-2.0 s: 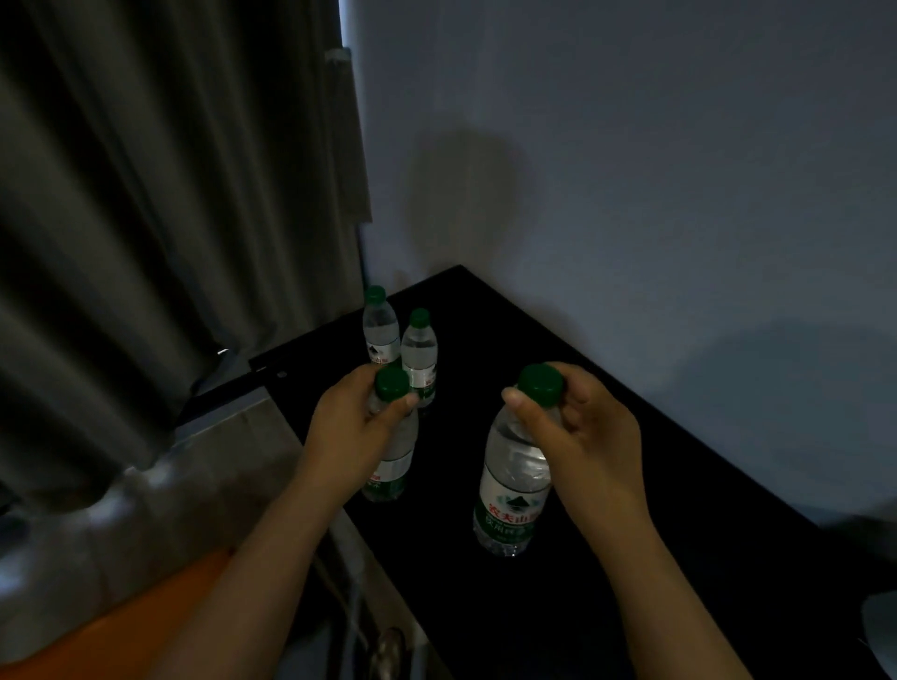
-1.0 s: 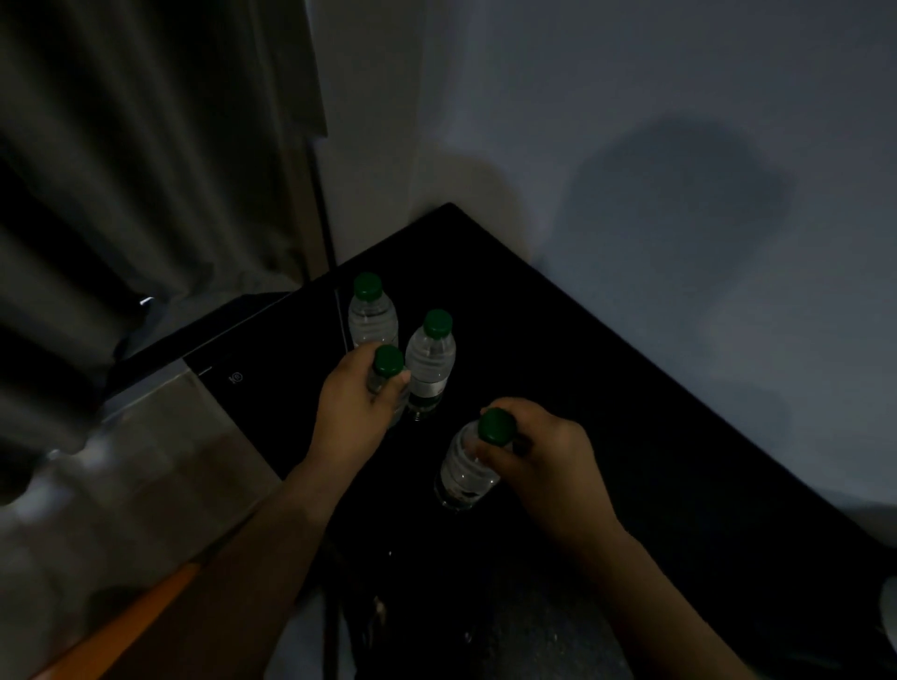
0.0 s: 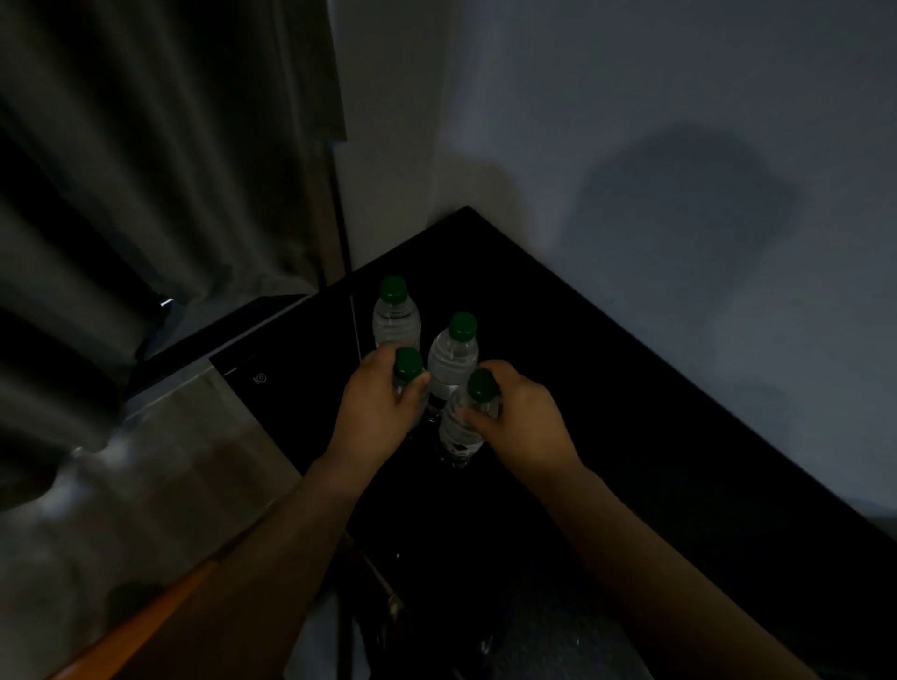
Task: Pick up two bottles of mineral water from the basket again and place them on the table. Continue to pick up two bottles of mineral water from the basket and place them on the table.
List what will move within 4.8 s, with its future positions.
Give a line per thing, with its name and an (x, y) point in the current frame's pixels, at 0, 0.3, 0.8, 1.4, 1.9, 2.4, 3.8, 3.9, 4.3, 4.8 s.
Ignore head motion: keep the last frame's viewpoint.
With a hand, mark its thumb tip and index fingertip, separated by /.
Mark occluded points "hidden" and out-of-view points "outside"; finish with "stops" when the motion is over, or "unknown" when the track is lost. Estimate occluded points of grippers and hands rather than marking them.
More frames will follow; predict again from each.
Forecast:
left hand: (423, 372)/(412, 361) (424, 371)/(411, 369) (562, 455)/(565, 401) outside outside unknown
right hand: (458, 403)/(470, 372) (507, 454)/(519, 418) (588, 531)/(591, 491) outside unknown

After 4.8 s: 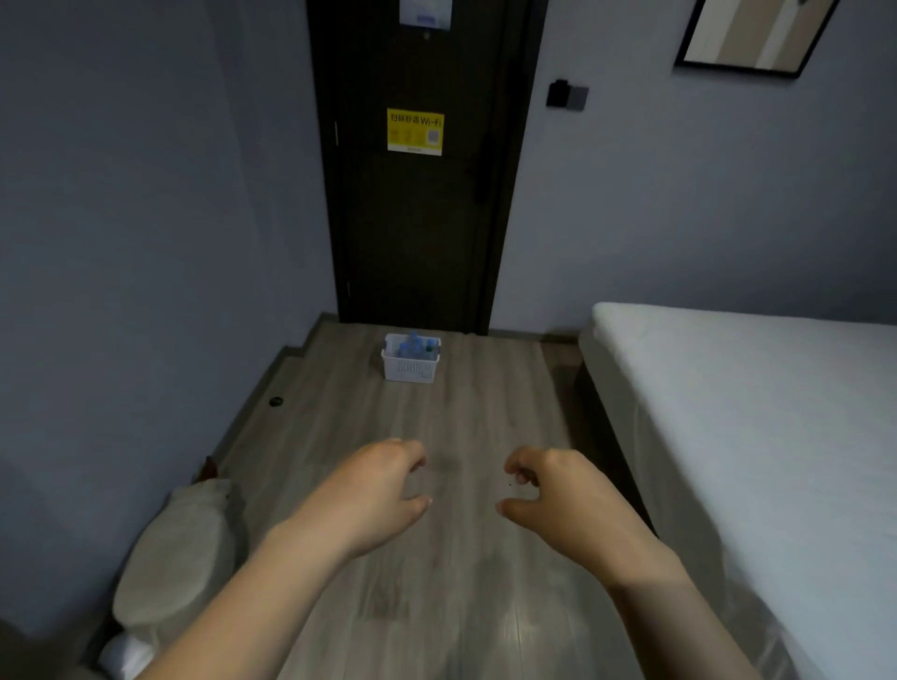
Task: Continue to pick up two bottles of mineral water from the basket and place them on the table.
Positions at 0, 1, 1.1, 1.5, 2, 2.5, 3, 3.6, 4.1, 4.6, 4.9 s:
left hand: (438, 485)/(431, 455) (429, 280)/(427, 273) (430, 275)/(428, 269) (443, 249)/(441, 245) (440, 238)/(438, 236) (417, 230)/(416, 229) (415, 253)/(411, 254) (409, 310)/(404, 310) (406, 343)/(402, 339) stops
right hand: (498, 502)/(501, 460) (460, 290)/(462, 281) (459, 286)/(461, 278) (470, 261)/(470, 255) (468, 248)/(467, 246) (445, 236)/(445, 236) (440, 253)/(439, 252) (432, 308)/(431, 307) (425, 344)/(425, 341) stops

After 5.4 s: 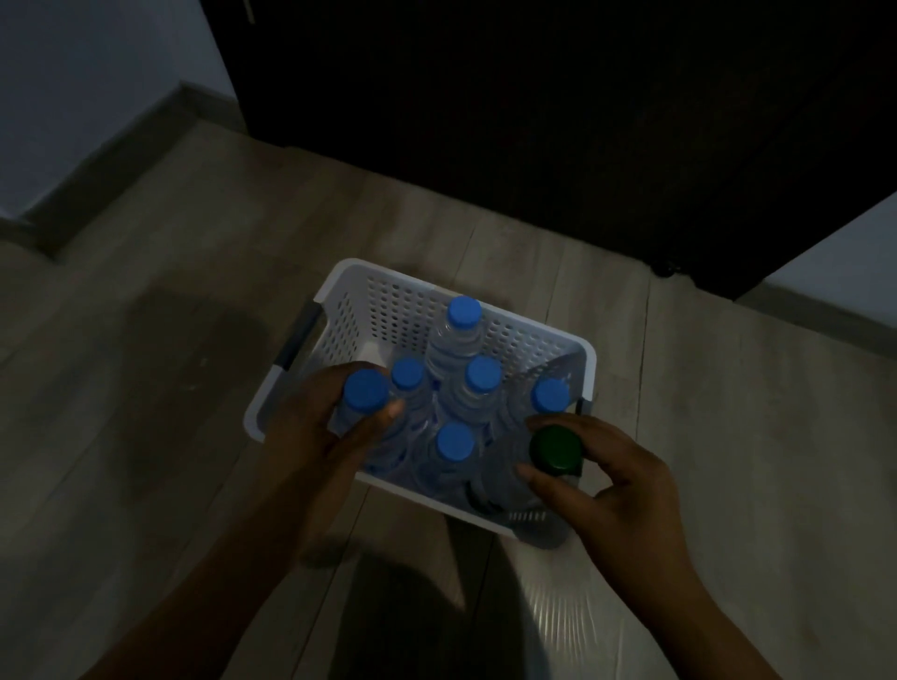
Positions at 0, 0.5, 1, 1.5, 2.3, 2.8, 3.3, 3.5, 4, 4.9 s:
green-capped water bottle: (521, 467) (895, 326) hidden hidden hidden hidden hidden hidden hidden hidden

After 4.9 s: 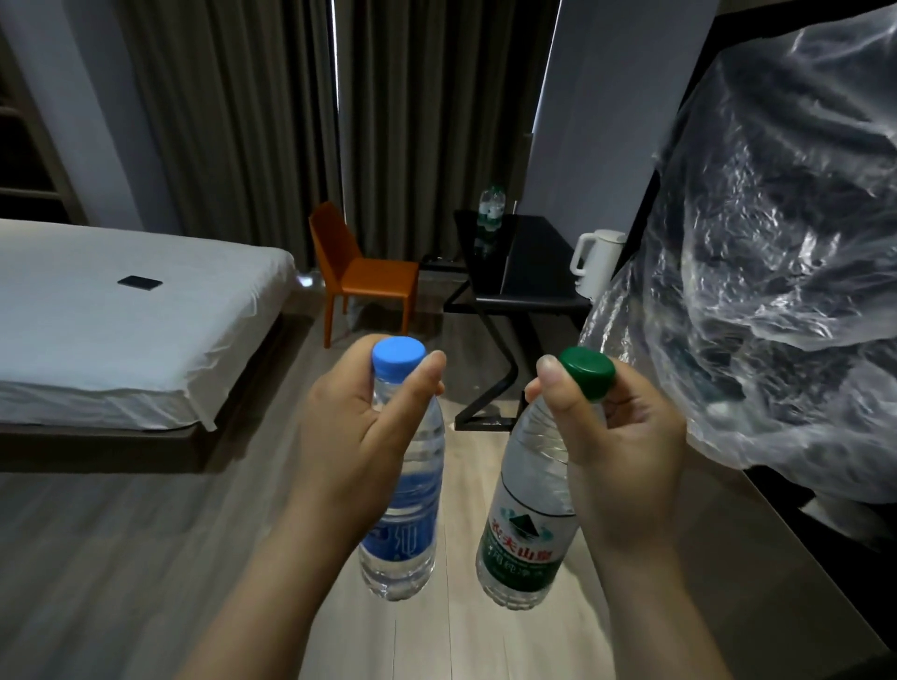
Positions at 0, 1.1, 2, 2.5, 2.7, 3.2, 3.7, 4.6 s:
blue-capped water bottle: (402, 474) (445, 246) (404, 190) (430, 173) (433, 171) (426, 158) (432, 160) (466, 179)
green-capped water bottle: (538, 487) (496, 209) (430, 161) (454, 150) (456, 149) (441, 138) (446, 144) (478, 147)
left hand: (429, 356)/(427, 373) (456, 192)/(454, 210) (412, 154)/(411, 167) (437, 143)/(436, 153) (441, 143)/(440, 153) (434, 136)/(433, 145) (440, 143)/(440, 151) (473, 169)/(473, 171)
right hand: (553, 367)/(542, 390) (499, 192)/(495, 205) (437, 156)/(438, 166) (458, 146)/(458, 151) (461, 147)/(460, 151) (451, 139)/(452, 146) (457, 147)/(457, 152) (487, 156)/(487, 158)

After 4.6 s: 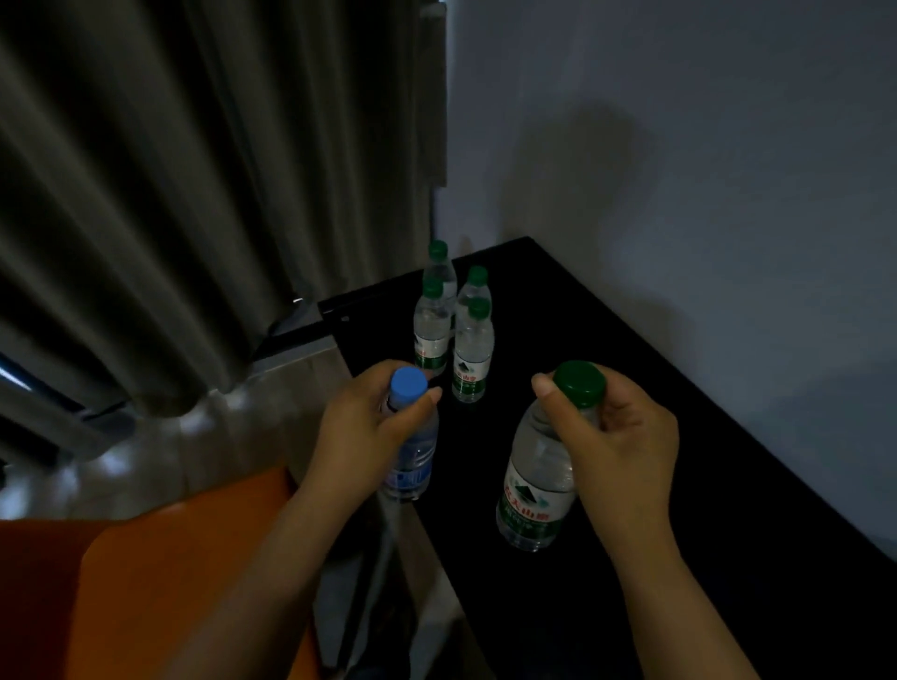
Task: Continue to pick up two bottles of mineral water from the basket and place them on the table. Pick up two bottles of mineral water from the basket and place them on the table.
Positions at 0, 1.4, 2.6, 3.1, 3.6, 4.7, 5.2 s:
blue-capped water bottle: (409, 440) (432, 368) (429, 365) (428, 366) (419, 346) hidden hidden
green-capped water bottle: (542, 463) (483, 367) (453, 356) (454, 354) (454, 354) hidden hidden
left hand: (431, 389)/(425, 381) (447, 343)/(439, 344) (446, 343)/(438, 341) (445, 344)/(443, 335) (461, 405)/(472, 384) unknown
right hand: (547, 384)/(544, 386) (495, 369)/(503, 373) (460, 358)/(472, 349) (488, 425)/(509, 410) (506, 465)/(530, 440) unknown

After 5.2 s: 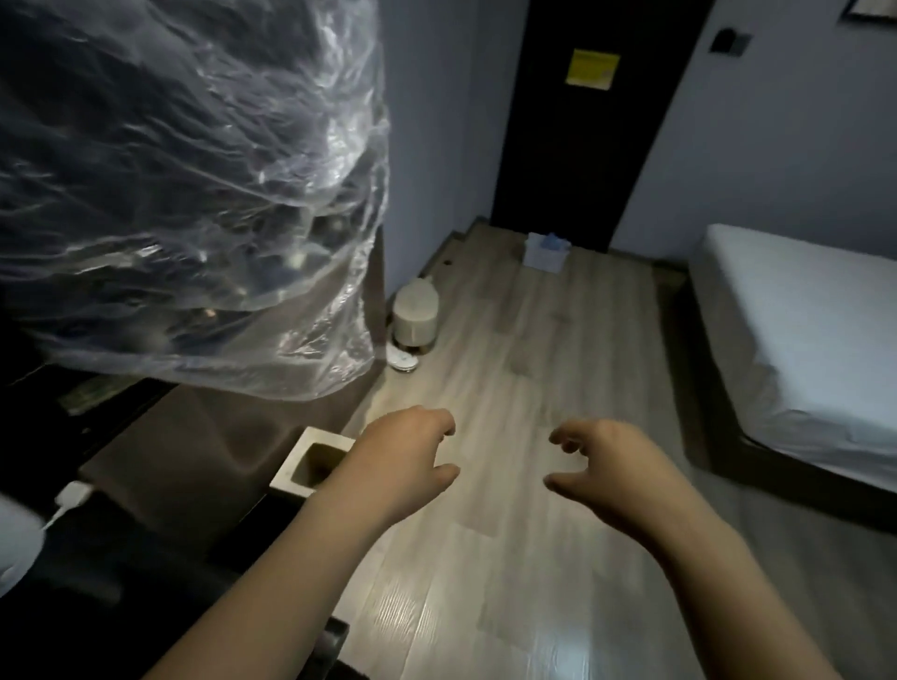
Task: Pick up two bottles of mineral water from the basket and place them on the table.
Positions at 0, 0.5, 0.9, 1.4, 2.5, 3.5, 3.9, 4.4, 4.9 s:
left hand: (462, 456)/(460, 420) (559, 363)/(559, 343) (630, 299)/(626, 286) (641, 247)/(637, 239) (639, 165)/(635, 162) (602, 138)/(599, 137) (601, 134)/(599, 133) (596, 137)/(594, 137) (580, 144)/(577, 145)
right hand: (542, 477)/(543, 433) (608, 389)/(612, 363) (672, 313)/(672, 295) (675, 254)/(677, 243) (661, 170)/(660, 167) (618, 146)/(618, 144) (618, 144)/(618, 143) (614, 145)/(613, 145) (599, 150)/(599, 151)

